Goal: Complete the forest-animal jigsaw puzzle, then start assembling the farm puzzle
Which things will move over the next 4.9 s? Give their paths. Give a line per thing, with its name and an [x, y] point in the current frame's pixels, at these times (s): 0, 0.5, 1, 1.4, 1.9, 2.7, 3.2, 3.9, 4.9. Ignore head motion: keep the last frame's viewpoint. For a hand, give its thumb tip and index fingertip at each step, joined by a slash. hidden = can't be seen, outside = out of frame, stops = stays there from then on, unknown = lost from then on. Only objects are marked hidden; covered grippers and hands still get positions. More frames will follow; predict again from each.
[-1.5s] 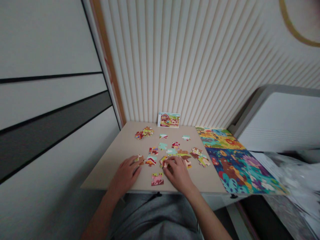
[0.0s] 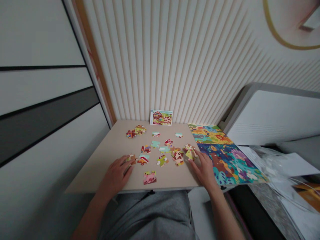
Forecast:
pig and brown mud corner puzzle piece: [188, 148] [188, 148] [188, 148] [188, 148] [188, 148] [189, 149] [185, 150] [175, 158] [141, 177]
yellow-green edge puzzle piece: [190, 154] [184, 159] [137, 177] [144, 175] [186, 158] [182, 159] stops
left hand: [132, 168]/[135, 160] [132, 168]/[135, 160] [132, 167]/[136, 158] [132, 168]/[136, 159] [132, 168]/[135, 160] [132, 168]/[135, 160] [132, 168]/[136, 160] [132, 168]/[136, 159] [136, 182]/[144, 178]
right hand: [191, 160]/[194, 150] [188, 166]/[190, 154] [144, 186]/[141, 169] [151, 184]/[148, 168] [190, 160]/[190, 156] [187, 151]/[189, 149] [188, 147]/[187, 148] [175, 159]/[174, 155] [156, 189]/[153, 180]

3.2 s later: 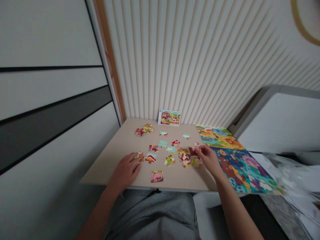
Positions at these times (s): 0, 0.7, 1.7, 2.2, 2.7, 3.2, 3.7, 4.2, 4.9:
pink pig puzzle piece with green edge: [157, 176] [157, 176] [162, 179] [172, 152] stops
pig and brown mud corner puzzle piece: [193, 151] [183, 159] [148, 175] [151, 174] stops
white fence corner puzzle piece: [139, 157] [139, 157] [139, 157] [139, 157] [139, 157] [139, 158] [171, 174] [200, 174] [201, 176]
left hand: [140, 165]/[144, 157] [140, 165]/[143, 157] [144, 179]/[151, 176] [144, 180]/[153, 174] [136, 163]/[137, 156] [138, 163]/[137, 153] [171, 186]/[171, 172] [149, 181]/[154, 173] [149, 182]/[154, 173]
right hand: [196, 149]/[195, 150] [183, 160]/[182, 156] [163, 188]/[160, 179] [173, 155]/[171, 151] [201, 162]/[201, 160] [196, 158]/[195, 153] [171, 176]/[166, 171] [203, 175]/[201, 165] [203, 176]/[198, 172]

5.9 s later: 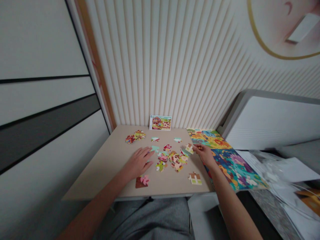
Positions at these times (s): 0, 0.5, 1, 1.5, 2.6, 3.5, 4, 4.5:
white fence edge puzzle piece: [190, 149] [180, 176] [184, 178] [185, 179] [189, 179] stops
spotted cow puzzle piece: [175, 159] [175, 159] [175, 159] [175, 159] [175, 159] [172, 157] [180, 145] [180, 147]
left hand: [152, 162]/[156, 153] [177, 193]/[181, 185] [183, 200]/[186, 186] [183, 201]/[186, 185] [167, 169]/[173, 161] [159, 160]/[159, 151] [159, 158]/[160, 152] [160, 161]/[161, 157]
right hand: [194, 147]/[193, 145] [191, 176]/[188, 170] [196, 183]/[192, 173] [195, 185]/[189, 182] [188, 159]/[185, 154] [175, 160]/[171, 153] [181, 148]/[179, 143] [174, 162]/[171, 156]

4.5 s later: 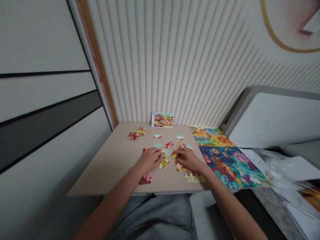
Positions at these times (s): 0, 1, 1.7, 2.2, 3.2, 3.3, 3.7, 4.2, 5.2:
fence and grass puzzle piece: hidden [173, 160] [182, 177] [181, 178] [183, 177] [183, 177] [182, 177] [181, 177] [179, 178]
left hand: [163, 159]/[164, 155] [173, 175]/[177, 170] [179, 179]/[184, 175] [179, 189]/[183, 183] [186, 192]/[188, 178] [186, 193]/[188, 177] [182, 191]/[184, 177] [140, 162]/[144, 154] [155, 142]/[158, 140]
right hand: [177, 160]/[174, 154] [177, 160]/[178, 154] [187, 177]/[185, 170] [194, 182]/[188, 172] [203, 182]/[197, 175] [203, 183]/[197, 176] [202, 182]/[197, 176] [173, 175]/[169, 168] [181, 140]/[179, 139]

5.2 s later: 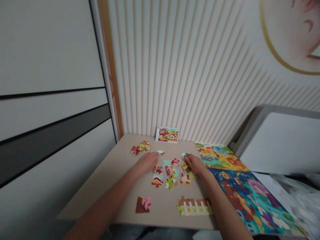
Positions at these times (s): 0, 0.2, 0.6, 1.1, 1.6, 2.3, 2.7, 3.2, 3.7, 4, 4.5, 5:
red barn window puzzle piece: [175, 162] [175, 162] [175, 160] [177, 161] [177, 162] [178, 161] [179, 158] [156, 159] stops
left hand: [158, 158]/[161, 156] [155, 158]/[157, 156] [153, 158]/[157, 155] [153, 160]/[156, 158] [157, 174]/[157, 166] [158, 171]/[156, 164] [154, 163]/[155, 162] [152, 156]/[156, 152] [154, 158]/[157, 155] stops
right hand: [186, 157]/[184, 156] [189, 159]/[186, 157] [179, 163]/[177, 159] [178, 165]/[179, 161] [179, 165]/[180, 161] [179, 165]/[180, 161] [182, 158]/[182, 157] [157, 157]/[158, 157] [158, 157]/[158, 157] [158, 157]/[156, 156] [157, 159]/[157, 158] [158, 185]/[156, 176]

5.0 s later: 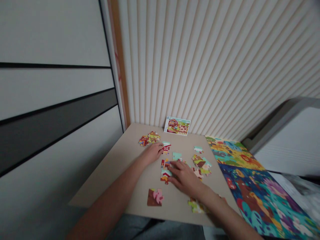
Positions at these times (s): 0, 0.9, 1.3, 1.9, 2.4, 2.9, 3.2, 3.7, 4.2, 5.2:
barn door puzzle piece: [166, 164] [165, 158] stops
barn roof and sky puzzle piece: [166, 176] [166, 176] [166, 176] [166, 176] [166, 176] [167, 178] [168, 177] [175, 147] stops
right hand: [170, 180]/[166, 169] [168, 161]/[163, 157] [166, 162]/[164, 160] [166, 162]/[164, 159] [170, 163]/[165, 159] [169, 183]/[168, 173] [170, 184]/[169, 174] [178, 149]/[177, 144] [176, 148]/[171, 145] [200, 152]/[198, 147]

